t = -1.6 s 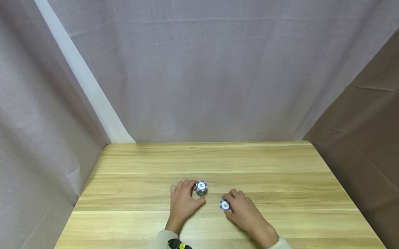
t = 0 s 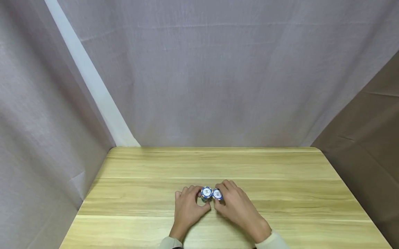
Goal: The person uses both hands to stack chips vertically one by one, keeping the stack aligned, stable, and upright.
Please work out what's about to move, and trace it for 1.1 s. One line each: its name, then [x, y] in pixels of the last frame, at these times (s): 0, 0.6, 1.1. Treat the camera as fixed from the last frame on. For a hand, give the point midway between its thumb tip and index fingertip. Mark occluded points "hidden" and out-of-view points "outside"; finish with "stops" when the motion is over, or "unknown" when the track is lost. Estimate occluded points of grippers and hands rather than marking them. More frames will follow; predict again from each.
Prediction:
blue and white poker chip: [218, 194] [206, 191] [206, 192]
right hand: [223, 193] [213, 190] [211, 191]

